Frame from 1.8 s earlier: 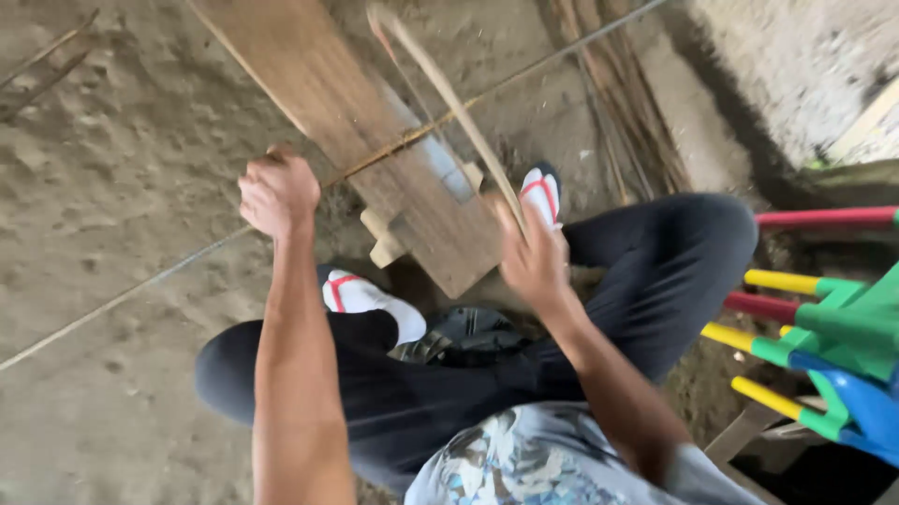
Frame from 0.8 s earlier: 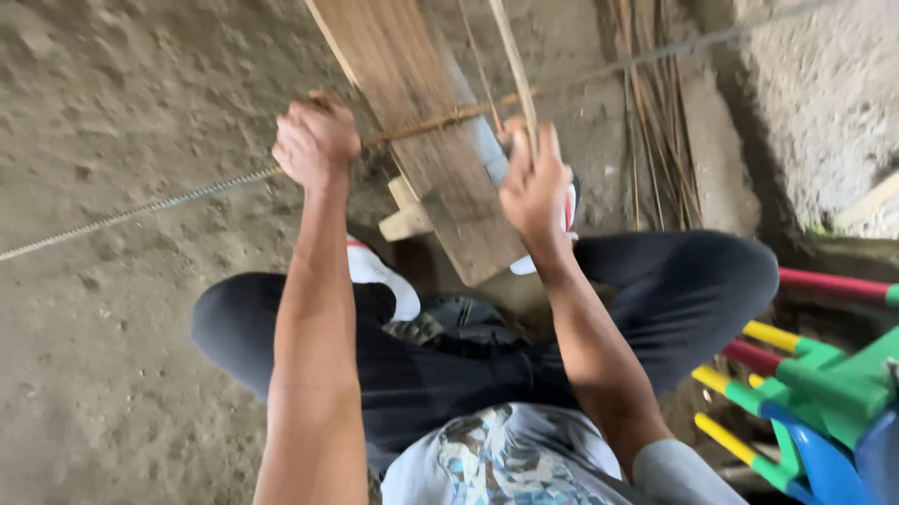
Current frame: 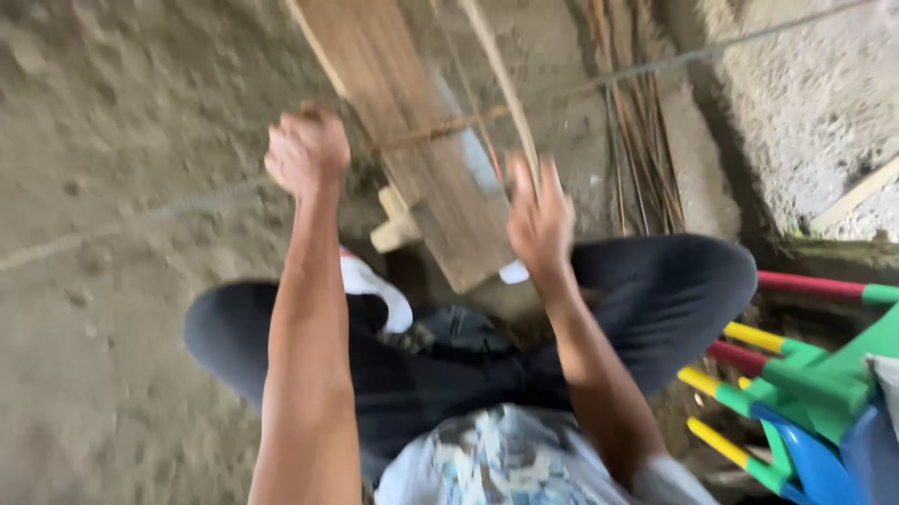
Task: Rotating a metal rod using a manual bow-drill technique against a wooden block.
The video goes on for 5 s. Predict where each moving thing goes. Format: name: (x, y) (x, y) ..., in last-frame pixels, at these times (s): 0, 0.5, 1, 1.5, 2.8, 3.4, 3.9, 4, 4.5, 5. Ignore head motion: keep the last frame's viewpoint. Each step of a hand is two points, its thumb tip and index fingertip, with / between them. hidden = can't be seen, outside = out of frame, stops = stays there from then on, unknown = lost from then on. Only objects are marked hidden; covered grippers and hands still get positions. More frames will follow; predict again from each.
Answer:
bow-shaped hacksaw: (503, 77) (490, 71) (519, 133) (511, 79) (518, 111) (519, 112) (502, 65) (517, 101) (504, 66) (497, 59)
left hand: (304, 102)/(311, 129) (345, 124)/(326, 140) (367, 152)/(339, 155) (370, 151)/(339, 153) (357, 150)/(338, 157) (357, 148)/(337, 153) (362, 149)/(338, 151) stops
right hand: (525, 178)/(519, 172) (509, 138)/(498, 135) (548, 264)/(538, 249) (530, 168)/(522, 167) (547, 237)/(540, 218) (548, 244)/(552, 219) (520, 166)/(520, 154) (546, 243)/(552, 222) (520, 131)/(510, 131) (506, 139)/(496, 134)

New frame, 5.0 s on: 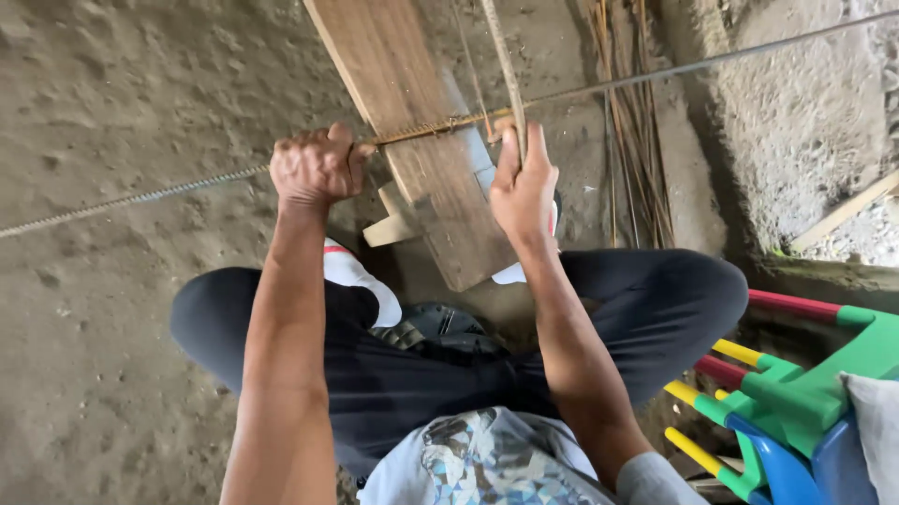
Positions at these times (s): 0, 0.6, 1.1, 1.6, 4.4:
bow-shaped hacksaw: (506, 63) (512, 66) (518, 87) (502, 67) hidden
left hand: (365, 148)/(336, 147) (361, 151)/(335, 146) (355, 141)/(336, 150) (365, 152)/(336, 152) (367, 143)/(348, 126)
right hand: (510, 144)/(501, 139) (517, 147)/(506, 141) (529, 185)/(517, 174) (533, 179)/(520, 150) unknown

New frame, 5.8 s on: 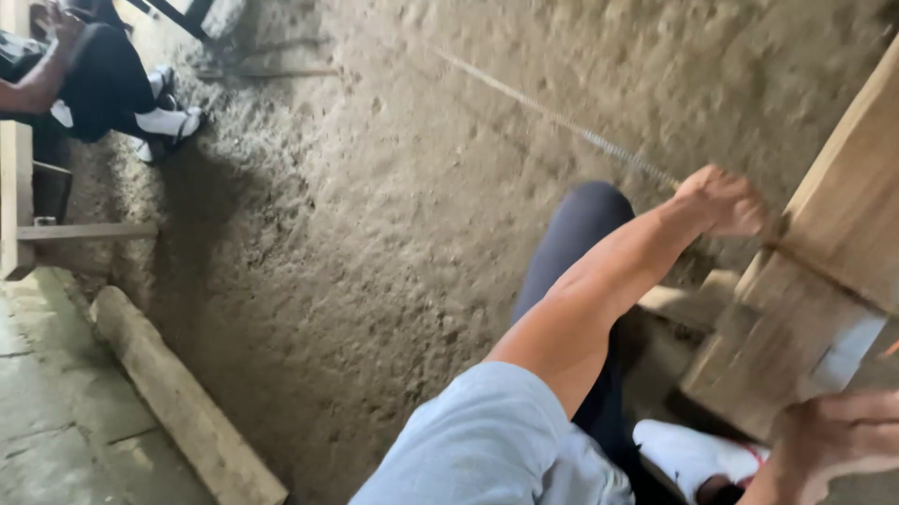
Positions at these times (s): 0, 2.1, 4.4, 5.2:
bow-shaped hacksaw: (889, 351) outside outside outside
left hand: (757, 208)/(745, 221) (742, 229)/(728, 233) (758, 202)/(721, 210) (768, 193)/(723, 209)
right hand: outside/(880, 414) outside outside outside

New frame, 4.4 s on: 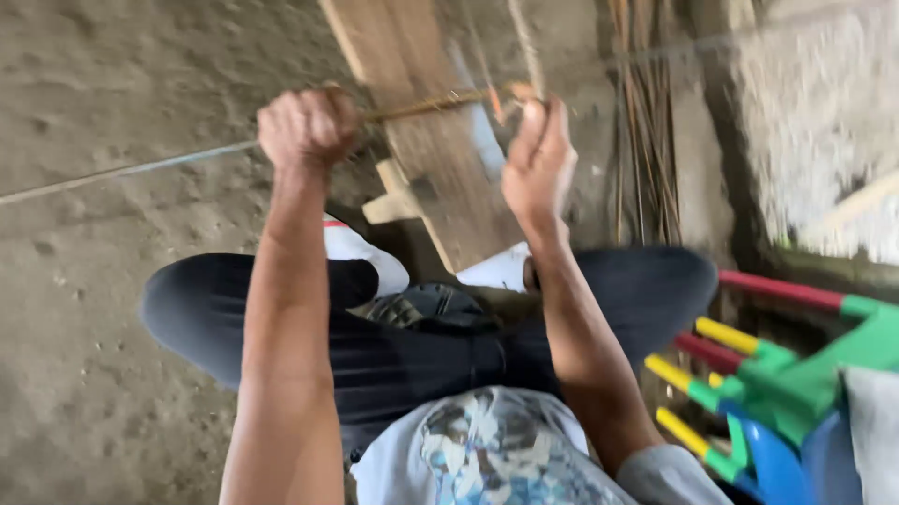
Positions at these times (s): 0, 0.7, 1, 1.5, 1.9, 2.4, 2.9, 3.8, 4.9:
bow-shaped hacksaw: (528, 49) (527, 64) (535, 104) (521, 23) (526, 95) (534, 43) (526, 65) (543, 139) (544, 133)
long ribbed metal rod: (379, 115) (384, 116) (381, 105) (408, 113) (401, 113) (397, 114) stops
left hand: (335, 94)/(325, 121) (330, 82)/(323, 122) (333, 84)/(318, 105) (375, 118)/(347, 127) (376, 117)/(340, 123) (376, 121)/(342, 124) (374, 126)/(341, 124) (372, 121)/(335, 123) (373, 126)/(340, 128)
right hand: (536, 110)/(523, 96) (543, 151)/(537, 130) (546, 251)/(560, 225) (527, 149)/(536, 131) (560, 237)/(547, 209) (532, 138)/(533, 108) (526, 132)/(518, 112) (568, 280)/(563, 252) (563, 273)/(553, 249)

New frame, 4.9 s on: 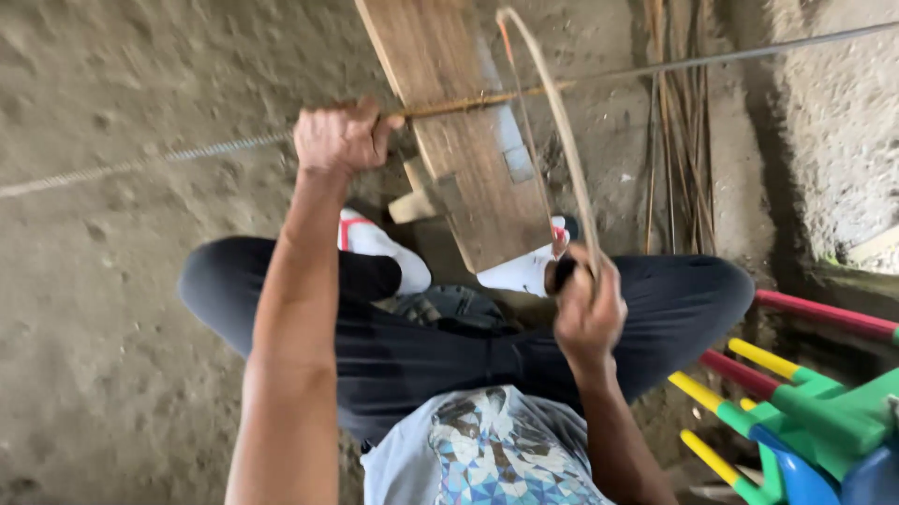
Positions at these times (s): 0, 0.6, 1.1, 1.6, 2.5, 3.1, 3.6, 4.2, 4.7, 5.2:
bow-shaped hacksaw: (565, 126) (564, 97) (559, 56) (555, 63) (574, 131) (565, 74) (552, 33) (561, 45) (566, 81) (582, 140)
right hand: (581, 270)/(571, 245) (581, 248)/(579, 218) (565, 140)/(555, 122) (571, 142)/(559, 127) (589, 272)/(582, 254) (576, 186)/(571, 170) (556, 107)/(550, 93) (564, 119)/(556, 102) (593, 193)/(588, 164) (609, 275)/(597, 256)

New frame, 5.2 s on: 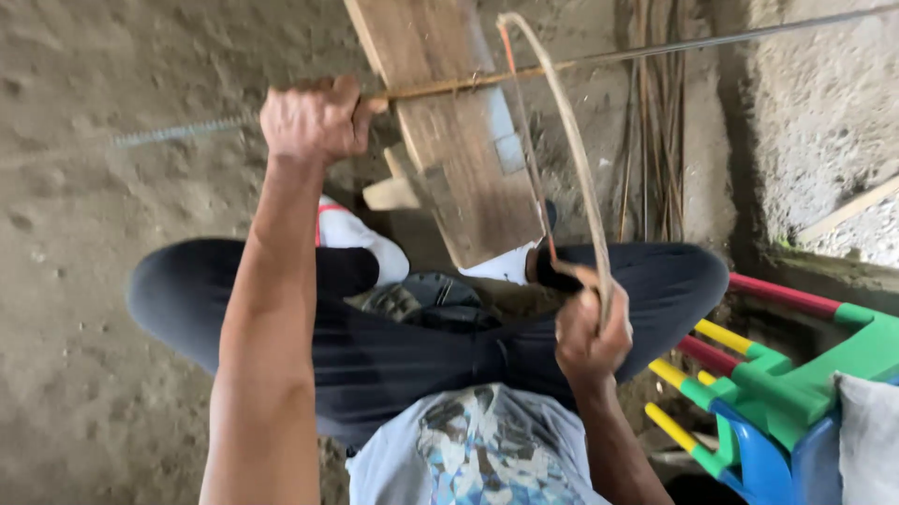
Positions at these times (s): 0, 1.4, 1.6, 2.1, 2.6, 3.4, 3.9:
bow-shaped hacksaw: (575, 140) (548, 43) (561, 76) (567, 43) (543, 25) (549, 34) (572, 18)
right hand: (598, 281)/(586, 262) (546, 140)/(543, 106) (572, 207)/(572, 185) (561, 125)/(557, 107) (542, 158)/(552, 112) (572, 178)/(566, 161) (554, 114)/(559, 88)

